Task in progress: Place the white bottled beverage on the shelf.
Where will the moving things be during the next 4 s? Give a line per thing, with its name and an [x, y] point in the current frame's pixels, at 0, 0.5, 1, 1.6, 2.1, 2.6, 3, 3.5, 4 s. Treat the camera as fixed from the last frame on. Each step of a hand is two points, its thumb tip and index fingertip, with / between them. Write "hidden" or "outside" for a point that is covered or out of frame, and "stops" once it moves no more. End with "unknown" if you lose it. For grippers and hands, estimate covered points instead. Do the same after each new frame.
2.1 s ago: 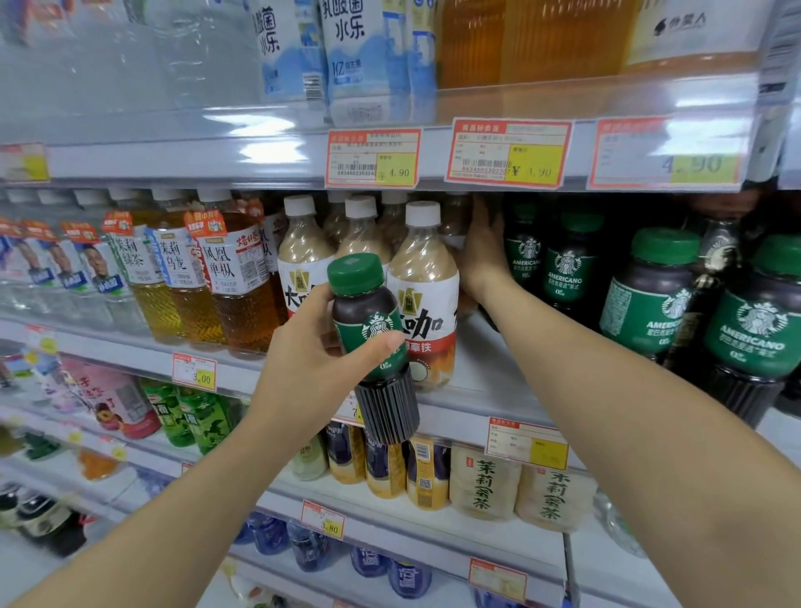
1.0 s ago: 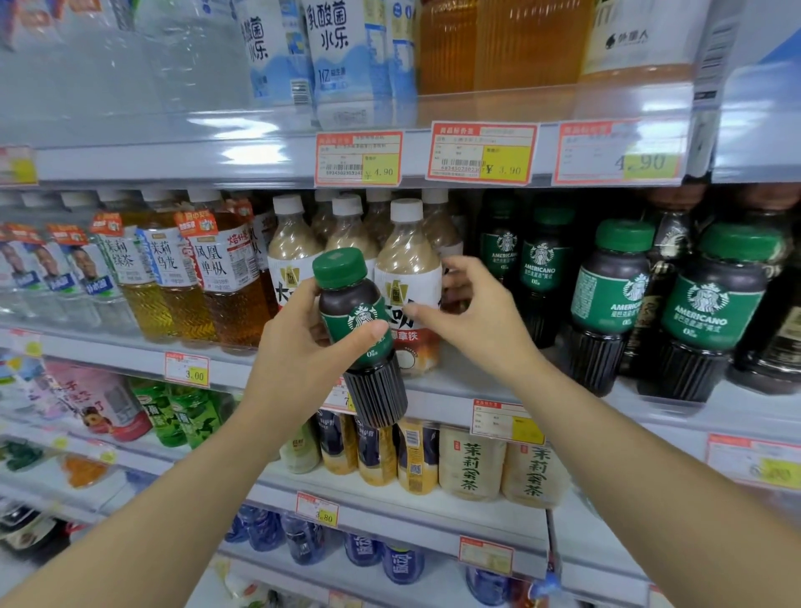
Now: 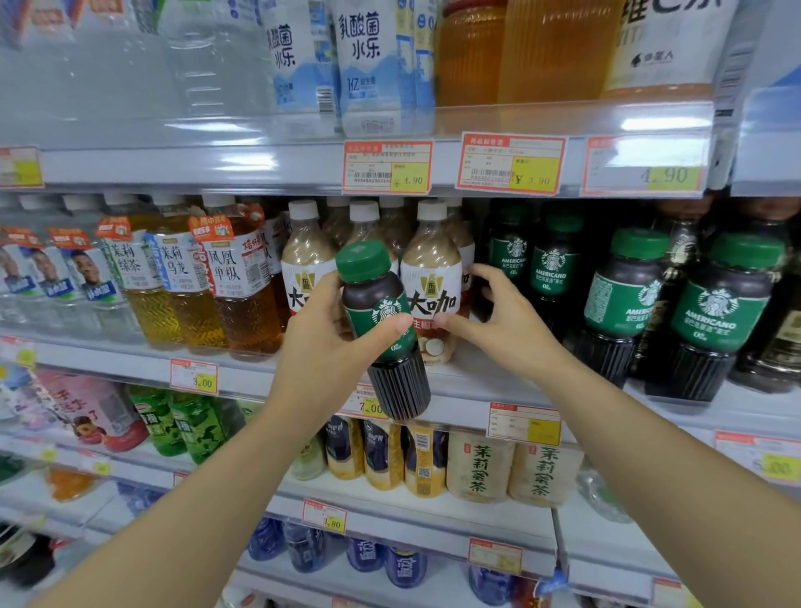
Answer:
green-capped Starbucks Americano bottle: [384, 328] [479, 300] [418, 299] [384, 309] [442, 301] [514, 310] [521, 305] [511, 298] [508, 294]
green-capped Starbucks Americano bottle: [619, 308] [619, 308] [577, 310] [507, 288] [520, 221] [520, 221] [520, 221] hidden hidden
green-capped Starbucks Americano bottle: [715, 320] [715, 320] [715, 320] [715, 320] [715, 320] [714, 322] [723, 322] [566, 300] [559, 299]
left hand: [409, 320]/[386, 278] [513, 307]/[488, 246] [447, 308]/[421, 246] [415, 316]/[387, 257] [476, 309]/[445, 248] [544, 300]/[525, 252] [546, 322]/[505, 235] [524, 318]/[484, 243] [520, 312]/[476, 243]
right hand: [436, 314]/[463, 262] [615, 319]/[656, 271] [557, 320]/[600, 276] [492, 310]/[534, 286] [514, 299]/[537, 289] [674, 327]/[762, 298] [676, 335]/[746, 297] [543, 316]/[573, 271] [537, 310]/[572, 274]

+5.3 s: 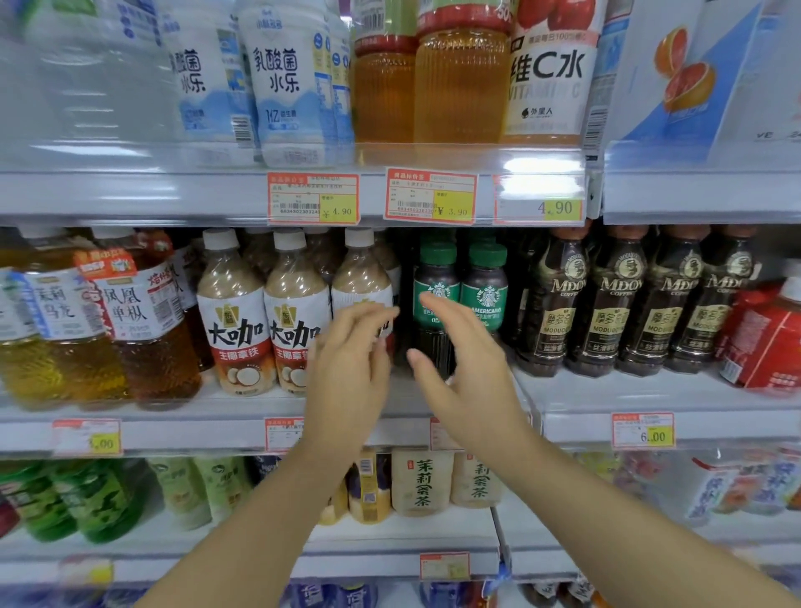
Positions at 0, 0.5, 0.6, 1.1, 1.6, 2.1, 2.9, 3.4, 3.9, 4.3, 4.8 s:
white-labelled coconut latte bottle: [362, 298] [359, 312] [358, 313] [358, 311] [353, 312] [355, 311] [359, 312] [367, 309] stops
left hand: [380, 339]/[395, 301] [314, 337]/[284, 274] [316, 342]/[283, 274] [308, 340]/[264, 274] [263, 304]/[228, 276] [265, 310]/[219, 275] [282, 337]/[183, 273] [270, 356]/[212, 283] [325, 371]/[289, 294] [323, 366]/[291, 293] [324, 365]/[289, 289]
right hand: [410, 348]/[420, 290] [330, 280]/[362, 255] [333, 280]/[360, 253] [329, 284]/[387, 243] [335, 312]/[378, 246] [341, 313]/[373, 246] [341, 334]/[359, 256] [315, 368]/[294, 295] [361, 352]/[401, 289] stops

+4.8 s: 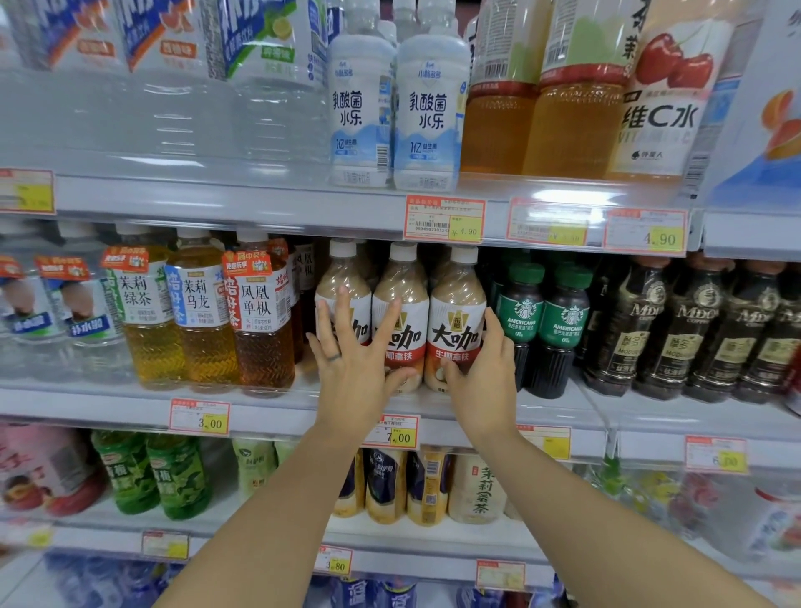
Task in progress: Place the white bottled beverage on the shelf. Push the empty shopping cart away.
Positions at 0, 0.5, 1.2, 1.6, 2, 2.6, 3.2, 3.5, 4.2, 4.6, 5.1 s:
left hand: [414, 367]/[392, 296] [398, 375]/[385, 304] [397, 381]/[385, 304] [399, 379]/[388, 302] [409, 380]/[404, 310] [464, 380]/[480, 321] [573, 394]/[581, 341] [571, 413]/[576, 384] outside outside unknown
right hand: [448, 357]/[487, 304] [446, 347]/[466, 282] [435, 329]/[467, 249] [441, 333]/[477, 252] [484, 335]/[501, 285] [545, 342]/[593, 299] [655, 367]/[661, 339] [626, 393]/[611, 378] outside outside unknown

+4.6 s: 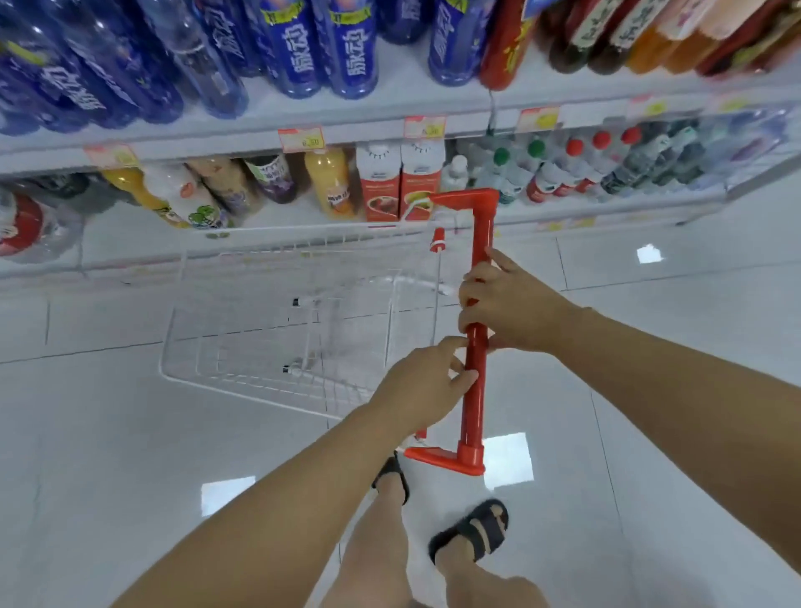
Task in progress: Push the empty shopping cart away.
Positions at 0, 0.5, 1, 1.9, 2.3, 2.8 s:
white wire shopping cart with red handle: [328, 328] [636, 412] outside outside outside outside
left hand: [479, 368]/[471, 335] [703, 593]/[732, 536] outside outside outside outside
right hand: [497, 361]/[479, 336] [738, 564]/[748, 526] outside outside outside outside

